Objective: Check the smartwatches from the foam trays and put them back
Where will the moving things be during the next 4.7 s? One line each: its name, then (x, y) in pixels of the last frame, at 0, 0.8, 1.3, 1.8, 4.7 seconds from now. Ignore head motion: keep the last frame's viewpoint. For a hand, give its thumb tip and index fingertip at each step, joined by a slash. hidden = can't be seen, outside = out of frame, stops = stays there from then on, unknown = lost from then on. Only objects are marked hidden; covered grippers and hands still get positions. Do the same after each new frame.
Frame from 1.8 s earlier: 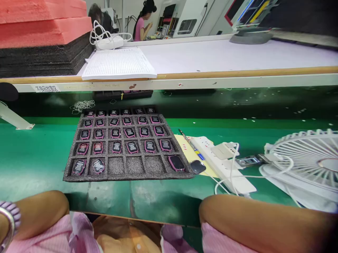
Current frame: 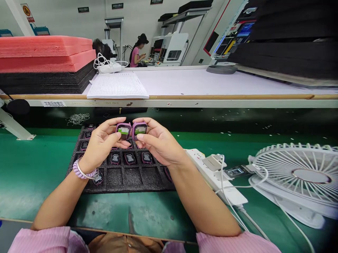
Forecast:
purple smartwatch body: (124, 131) (120, 125) (110, 121) (110, 120) (80, 117)
purple smartwatch body: (140, 130) (137, 127) (144, 121) (144, 121) (154, 132)
left hand: (125, 133)/(125, 119) (121, 133)/(119, 111) (116, 129)/(110, 108) (117, 128)/(108, 108) (91, 118)/(81, 104)
right hand: (134, 137)/(134, 123) (141, 123)/(133, 114) (143, 126)/(142, 111) (144, 131)/(142, 112) (157, 128)/(161, 123)

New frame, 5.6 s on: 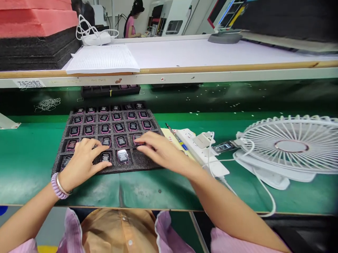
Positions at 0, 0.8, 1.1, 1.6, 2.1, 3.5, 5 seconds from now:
purple smartwatch body: (139, 142) (157, 149) (149, 136) (135, 124) (124, 116) (86, 103) (91, 102)
purple smartwatch body: hidden hidden (181, 154) (177, 152) (177, 154) (113, 108) (113, 105)
left hand: (109, 162)/(108, 148) (163, 160)/(157, 148) (156, 140)/(147, 141) (142, 123)/(135, 122) (133, 116)/(127, 113) (98, 109)/(98, 98) (103, 108)/(100, 95)
right hand: (137, 149)/(133, 144) (161, 147)/(157, 142) (184, 153)/(186, 153) (177, 157)/(170, 155) (180, 159)/(173, 151) (114, 107)/(110, 103) (117, 106)/(110, 94)

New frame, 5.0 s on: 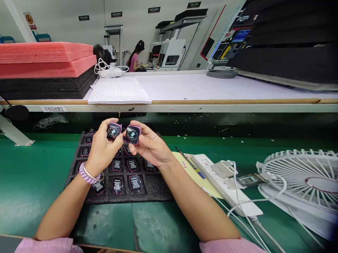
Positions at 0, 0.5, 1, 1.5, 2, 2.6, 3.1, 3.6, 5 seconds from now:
purple smartwatch body: (114, 131) (114, 132) (114, 131) (115, 131) (114, 131) (115, 131) (112, 130) (118, 130) (122, 131)
purple smartwatch body: (133, 134) (133, 135) (134, 136) (135, 135) (136, 134) (135, 135) (131, 134) (137, 130) (138, 131)
left hand: (121, 135)/(118, 122) (122, 136)/(119, 122) (122, 136)/(119, 123) (122, 135)/(119, 122) (122, 136)/(119, 122) (123, 136)/(120, 122) (124, 133)/(117, 120) (117, 125)/(117, 117) (126, 138)/(124, 122)
right hand: (139, 137)/(129, 123) (139, 138)/(129, 125) (140, 137)/(130, 124) (141, 137)/(130, 124) (142, 137)/(130, 123) (142, 137)/(131, 124) (135, 135)/(128, 122) (139, 128)/(134, 121) (136, 139)/(134, 123)

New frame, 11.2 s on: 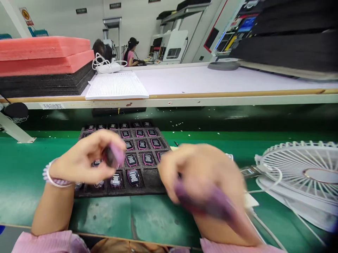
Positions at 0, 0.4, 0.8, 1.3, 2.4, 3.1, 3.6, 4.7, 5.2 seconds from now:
purple smartwatch body: (114, 156) (117, 127) (125, 130) (126, 131) (119, 125) (116, 122) (115, 121) (116, 123) (116, 125)
purple smartwatch body: (203, 200) (139, 127) (141, 128) (142, 129) (143, 126) (141, 122) (141, 121) (141, 123) (140, 125)
left hand: (120, 161)/(119, 140) (124, 135)/(119, 117) (126, 135)/(126, 116) (125, 133)/(127, 116) (120, 130)/(118, 111) (122, 130)/(115, 106) (123, 130)/(114, 107) (125, 132)/(117, 110) (125, 130)/(117, 113)
right hand: (213, 200)/(152, 158) (137, 137)/(134, 118) (136, 137)/(136, 120) (137, 137)/(137, 120) (140, 136)/(138, 116) (143, 133)/(138, 109) (141, 131)/(139, 109) (140, 133)/(139, 112) (140, 135)/(137, 115)

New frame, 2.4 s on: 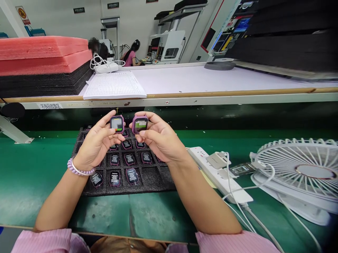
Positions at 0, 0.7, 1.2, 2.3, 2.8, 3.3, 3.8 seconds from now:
right hand: (138, 134)/(136, 115) (140, 132)/(135, 109) (139, 130)/(136, 108) (137, 132)/(136, 112) (137, 134)/(135, 114) stops

